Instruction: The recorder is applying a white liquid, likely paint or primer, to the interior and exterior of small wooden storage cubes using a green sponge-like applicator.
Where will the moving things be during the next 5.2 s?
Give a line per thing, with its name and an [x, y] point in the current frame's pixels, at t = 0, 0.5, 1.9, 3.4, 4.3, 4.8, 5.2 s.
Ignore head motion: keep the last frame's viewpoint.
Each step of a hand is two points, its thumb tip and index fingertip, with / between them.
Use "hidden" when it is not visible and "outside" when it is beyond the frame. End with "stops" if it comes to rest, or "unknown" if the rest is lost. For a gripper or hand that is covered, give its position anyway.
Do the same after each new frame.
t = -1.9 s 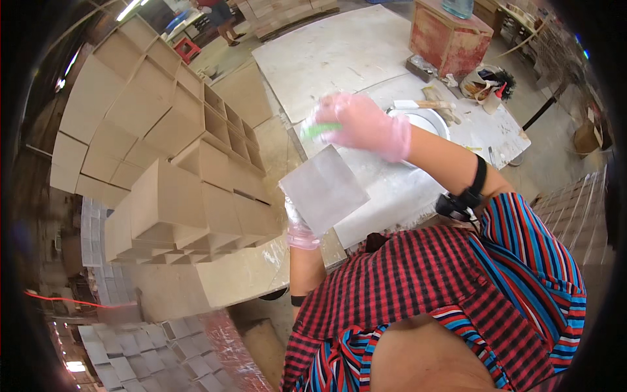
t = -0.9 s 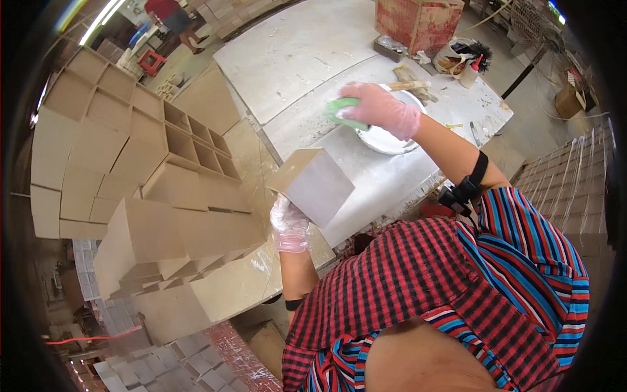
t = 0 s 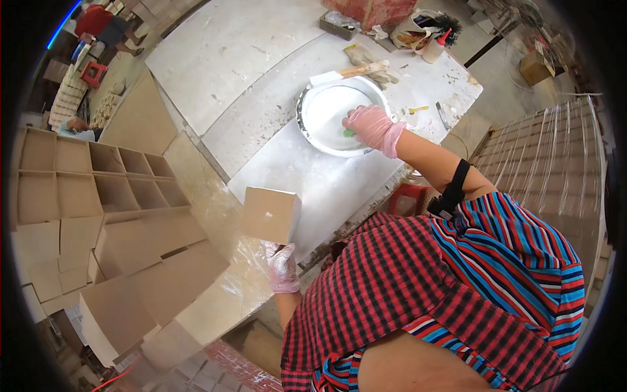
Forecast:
small wooden cube, painted white: [271, 216] [272, 223] [220, 208] [187, 236] [198, 265] [220, 275] [216, 272]
green sponge applicator: [351, 129] [351, 127] [344, 119] [223, 262] [203, 304] [195, 308] [165, 243]
left hand: [290, 247]/[273, 225] [264, 235]/[264, 224] [201, 211]/[204, 186] [158, 244]/[167, 213] [172, 258]/[183, 232] [187, 261]/[193, 233] [178, 267]/[190, 246]
right hand: [357, 133]/[351, 124] [355, 131]/[346, 120] [334, 122]/[327, 106] [234, 253]/[213, 239] [205, 299]/[186, 298] [189, 305]/[172, 294] [177, 253]/[155, 242]

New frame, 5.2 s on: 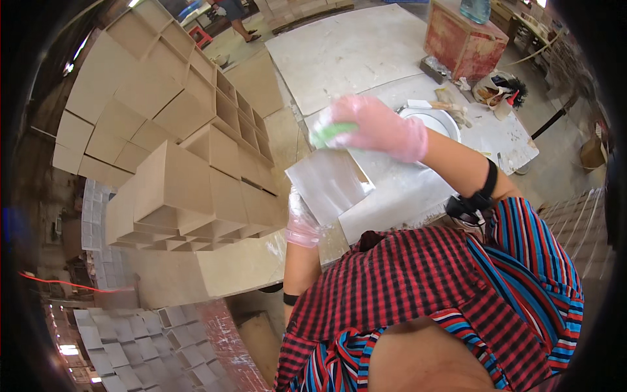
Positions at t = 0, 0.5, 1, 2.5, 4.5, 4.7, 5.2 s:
green sponge applicator: [331, 132] [334, 122] [335, 125] [335, 127] [310, 146] [334, 203] [339, 203]
left hand: [301, 170]/[321, 158] [301, 172]/[318, 160] [303, 171]/[320, 160] [307, 172]/[320, 159] [320, 169]/[333, 160] [333, 179]/[336, 165] [318, 179]/[329, 165]
right hand: [334, 142]/[324, 129] [338, 135]/[327, 122] [337, 139]/[327, 126] [342, 144]/[329, 136] [315, 158]/[302, 147] [343, 205]/[329, 195] [345, 194]/[332, 185]

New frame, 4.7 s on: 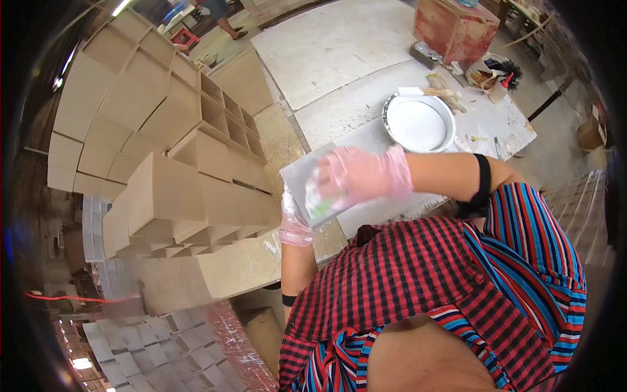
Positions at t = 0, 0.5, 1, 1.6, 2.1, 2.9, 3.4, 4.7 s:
green sponge applicator: [319, 202] [324, 202] [346, 97] [338, 124] [343, 151] [343, 158] [315, 130] [347, 209]
left hand: [319, 177]/[322, 161] [304, 178]/[314, 162] [297, 173]/[304, 154] [296, 185]/[307, 169] [281, 189]/[293, 173] [285, 190]/[296, 177] [295, 185]/[305, 176] [290, 177]/[301, 165]
right hand: [330, 203]/[314, 194] [330, 192]/[315, 184] [345, 91]/[338, 77] [335, 122]/[325, 108] [349, 160]/[332, 139] [355, 164]/[342, 154] [320, 139]/[309, 126] [351, 214]/[334, 210]

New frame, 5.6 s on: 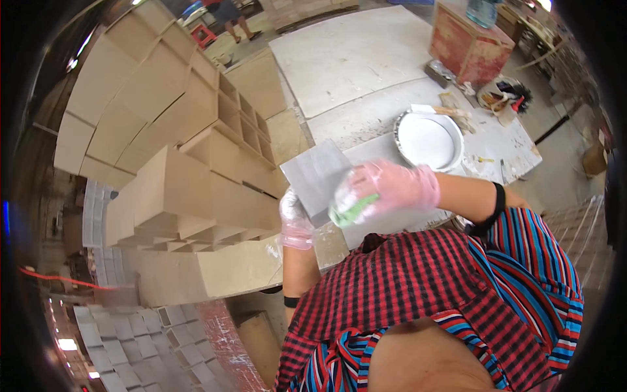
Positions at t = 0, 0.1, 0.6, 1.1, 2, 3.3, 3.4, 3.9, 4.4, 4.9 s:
small wooden cube, painted white: [318, 180] [321, 178] [350, 187] [343, 182] [319, 206] [251, 353] [241, 358] [226, 367] [207, 372] [226, 380]
green sponge applicator: [351, 208] [356, 209] [286, 169] [290, 195] [406, 179] [233, 338] [228, 341] [220, 337] [197, 322] [190, 328]
left hand: [294, 180]/[309, 167] [300, 179]/[315, 167] [323, 181]/[334, 169] [320, 186]/[327, 174] [351, 231]/[344, 212] [247, 359]/[239, 342] [235, 365]/[229, 349] [219, 373]/[211, 360] [205, 372]/[196, 366] [221, 373]/[215, 372]
right hand: [356, 215]/[342, 206] [364, 217]/[347, 206] [291, 182]/[279, 171] [298, 210]/[285, 200] [414, 170]/[408, 143] [226, 339]/[214, 325] [221, 341]/[211, 329] [211, 336]/[205, 326] [194, 322]/[187, 316] [185, 328]/[182, 322]

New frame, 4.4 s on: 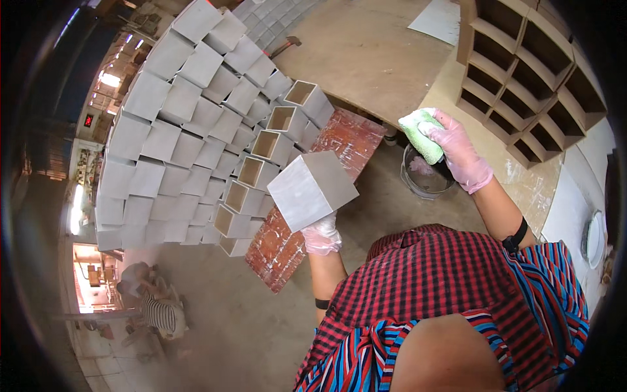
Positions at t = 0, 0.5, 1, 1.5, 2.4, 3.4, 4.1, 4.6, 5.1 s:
small wooden cube, painted white: [312, 190] [270, 213] [211, 259] [216, 248] [210, 242] hidden hidden hidden hidden
green sponge applicator: [422, 134] [384, 128] [347, 127] [326, 150] [320, 156] [518, 221] hidden [605, 249] hidden
left hand: [312, 188]/[302, 169] [275, 202]/[266, 194] [202, 253]/[209, 251] [205, 239]/[218, 245] [201, 239]/[207, 240] [418, 150]/[422, 151] [514, 138]/[511, 136] [530, 137]/[527, 136] [568, 110]/[561, 104]
right hand: [420, 129]/[413, 115] [382, 120]/[377, 112] [342, 122]/[338, 114] [321, 147]/[318, 140] [316, 154]/[314, 148] [516, 219]/[517, 211] unknown

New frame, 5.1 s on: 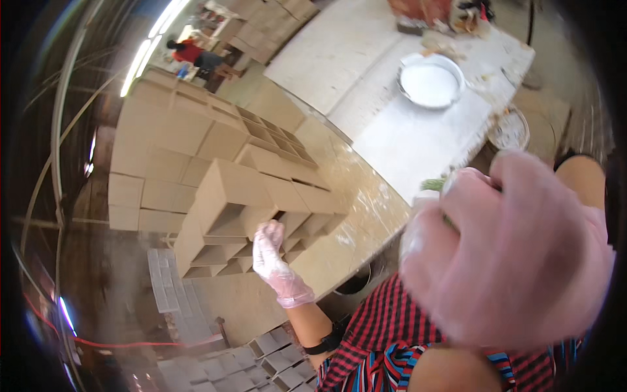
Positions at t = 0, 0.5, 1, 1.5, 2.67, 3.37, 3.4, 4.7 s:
green sponge applicator: [436, 191] [443, 160] [461, 137] [427, 126] [442, 88] [388, 141] [385, 148] [390, 158]
small bare brown wooden cube: [232, 199] [233, 200] [357, 155] [401, 168] [400, 176] [408, 175] [410, 177] [410, 165]
left hand: [261, 237]/[263, 224] [200, 224]/[212, 208] [347, 160]/[342, 154] [378, 175]/[384, 168] [379, 167]/[384, 165] [398, 183]/[394, 178] [399, 183]/[394, 178] [404, 187]/[395, 177]
right hand: [457, 240]/[454, 224] [450, 165]/[440, 154] [458, 139]/[452, 126] [423, 120]/[420, 117] [438, 83]/[436, 83] [396, 147]/[391, 137] [392, 154]/[387, 143] [396, 161]/[386, 156]

